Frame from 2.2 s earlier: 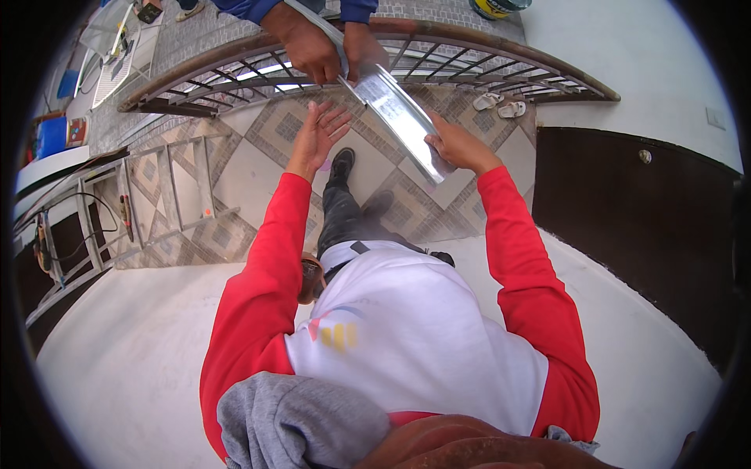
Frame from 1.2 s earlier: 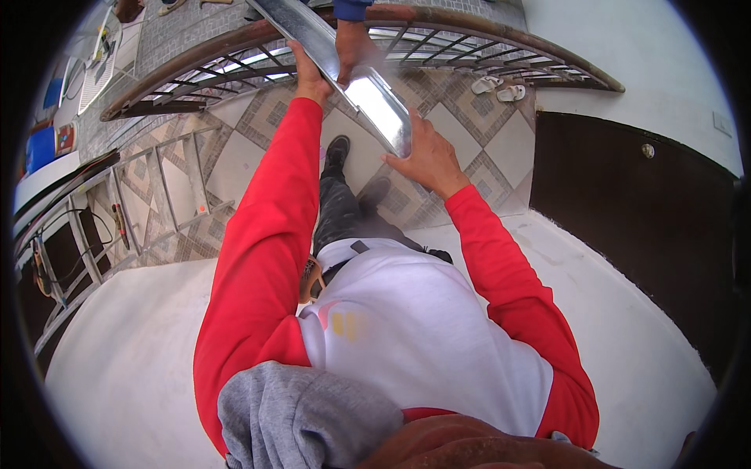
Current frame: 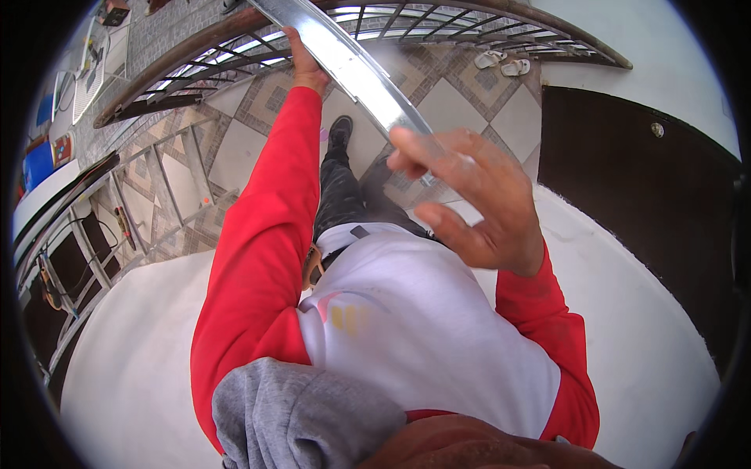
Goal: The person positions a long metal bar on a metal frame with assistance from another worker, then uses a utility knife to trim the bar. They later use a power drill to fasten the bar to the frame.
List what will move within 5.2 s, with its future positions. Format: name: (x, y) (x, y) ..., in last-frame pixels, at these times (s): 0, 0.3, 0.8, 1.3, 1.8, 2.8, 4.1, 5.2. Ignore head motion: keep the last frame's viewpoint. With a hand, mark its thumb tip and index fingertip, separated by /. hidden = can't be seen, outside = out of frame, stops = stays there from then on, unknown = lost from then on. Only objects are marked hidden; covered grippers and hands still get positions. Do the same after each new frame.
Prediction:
long silver metal channel: (329, 45) (334, 42) (348, 46) (367, 43) (371, 44) (330, 41) (312, 47) (259, 21)
left hand: (283, 32)/(323, 20) (295, 27)/(323, 22) (311, 22)/(336, 29) (356, 12)/(324, 24) (407, 80)/(397, 63) (319, 57)/(370, 47) (359, 91)/(355, 89) (265, 35)/(263, 32)
right hand: (417, 212)/(399, 145) (388, 147)/(418, 89) (411, 145)/(425, 91) (442, 140)/(428, 113) (465, 127)/(438, 115) (418, 156)/(423, 99) (396, 166)/(412, 100) (457, 91)/(452, 43)

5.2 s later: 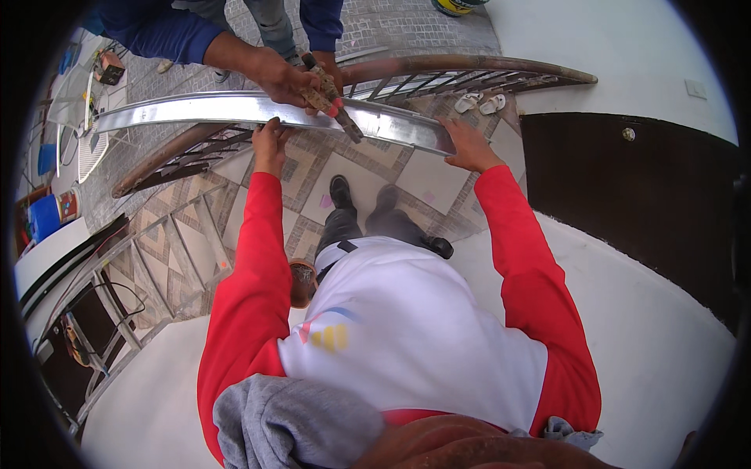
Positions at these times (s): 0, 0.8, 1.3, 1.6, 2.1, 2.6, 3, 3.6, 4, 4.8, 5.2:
long silver metal channel: (272, 108) (286, 101) (285, 101) (269, 106) (280, 99) (280, 100) (281, 96) (284, 94) (279, 95) (280, 98) (276, 101)
left hand: (276, 119)/(273, 115) (279, 113)/(280, 111) (283, 114)/(289, 117) (277, 123)/(252, 100) (271, 131)/(262, 92) (268, 126)/(259, 88) (268, 125)/(259, 90) (271, 127)/(259, 90) (268, 128)/(254, 86) stops
right hand: (448, 158)/(439, 115) (441, 66)/(425, 40) (438, 61)/(420, 36) (437, 62)/(422, 37) (431, 73)/(442, 42) (410, 201)/(425, 181) (403, 212)/(417, 198) (403, 217)/(414, 207) (403, 216)/(413, 205) stops

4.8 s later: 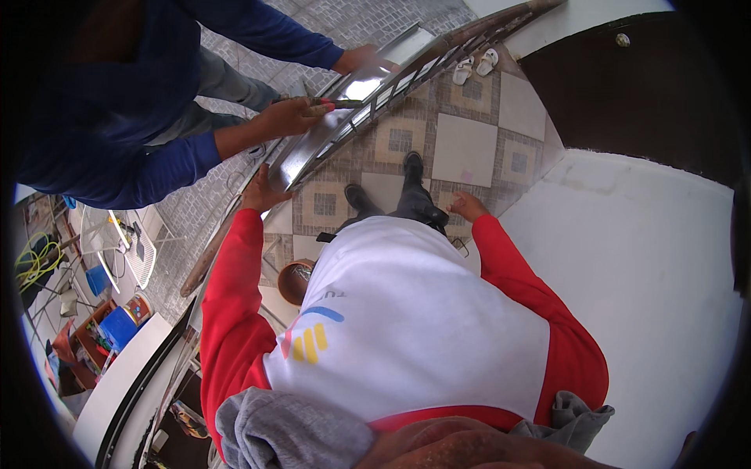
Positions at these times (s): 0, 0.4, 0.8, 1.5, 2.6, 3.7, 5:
long silver metal channel: (289, 162) (286, 166) (287, 168) (286, 173) (288, 165) (290, 169) (286, 180)
left hand: (293, 195)/(262, 164) (289, 195)/(265, 163) (289, 195)/(264, 164) (291, 192)/(267, 164) (289, 194)/(266, 169) (289, 195)/(266, 170) (291, 201)/(268, 180)

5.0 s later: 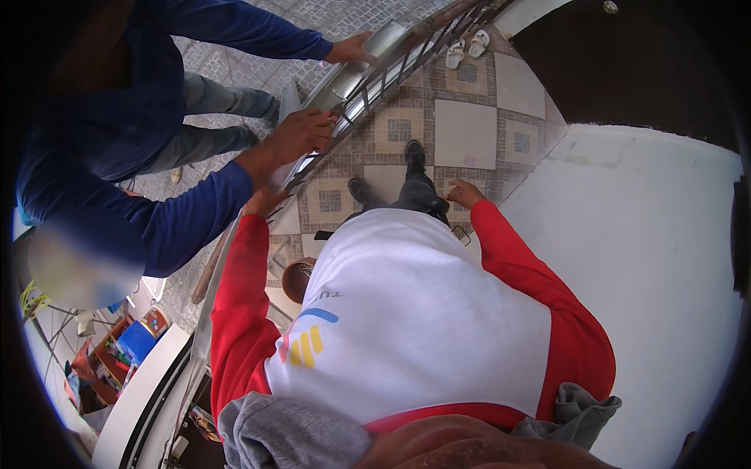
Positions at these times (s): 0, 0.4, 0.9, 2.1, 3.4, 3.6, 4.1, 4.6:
long silver metal channel: (284, 176) (281, 160) (282, 158) (281, 168) (283, 165) stops
left hand: (290, 195)/(266, 178) (285, 189)/(260, 163) (285, 188)/(261, 167) (286, 188)/(261, 162) (285, 189)/(262, 166) stops
right hand: (443, 198)/(449, 184) (442, 195)/(448, 181) (441, 195)/(448, 181) (428, 168)/(431, 152) (430, 184)/(434, 165) stops

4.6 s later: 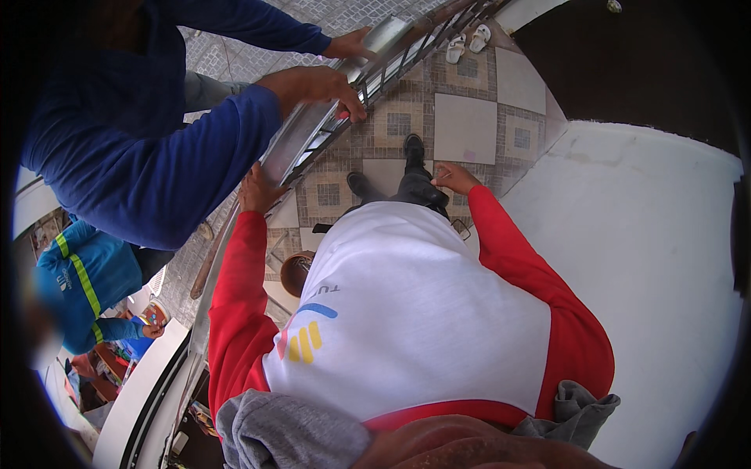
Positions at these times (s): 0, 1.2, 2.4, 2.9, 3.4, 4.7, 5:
long silver metal channel: (282, 157) (278, 155) (277, 153) (309, 100) (295, 157) (284, 163) (283, 170)

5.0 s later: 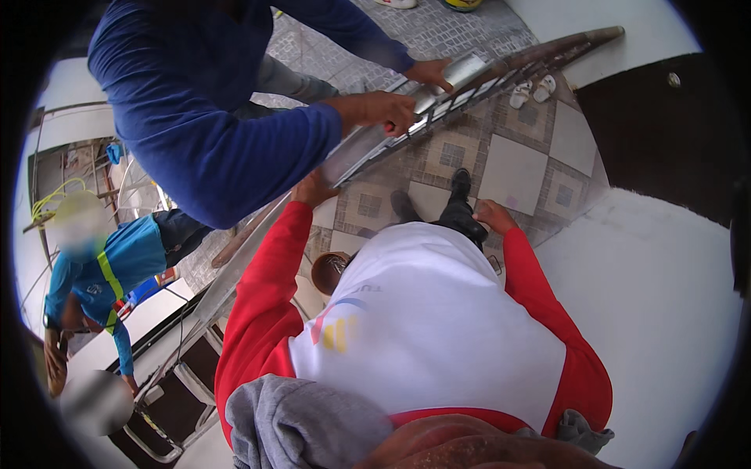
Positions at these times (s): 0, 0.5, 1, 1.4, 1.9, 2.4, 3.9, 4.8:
long silver metal channel: (338, 164) (284, 220) (295, 203) (299, 203) (300, 198) (299, 199) (304, 199) (309, 201)
left hand: (337, 191)/(318, 160) (343, 190)/(330, 165) (350, 187)/(333, 158) (347, 189)/(328, 153) (350, 187)/(332, 154) stops
right hand: (473, 217)/(478, 203) (475, 213)/(480, 198) (484, 197)/(483, 183) (493, 180)/(490, 169) (480, 159)/(478, 149) (482, 153)/(479, 144) (503, 161)/(502, 150) (513, 173)/(512, 161)

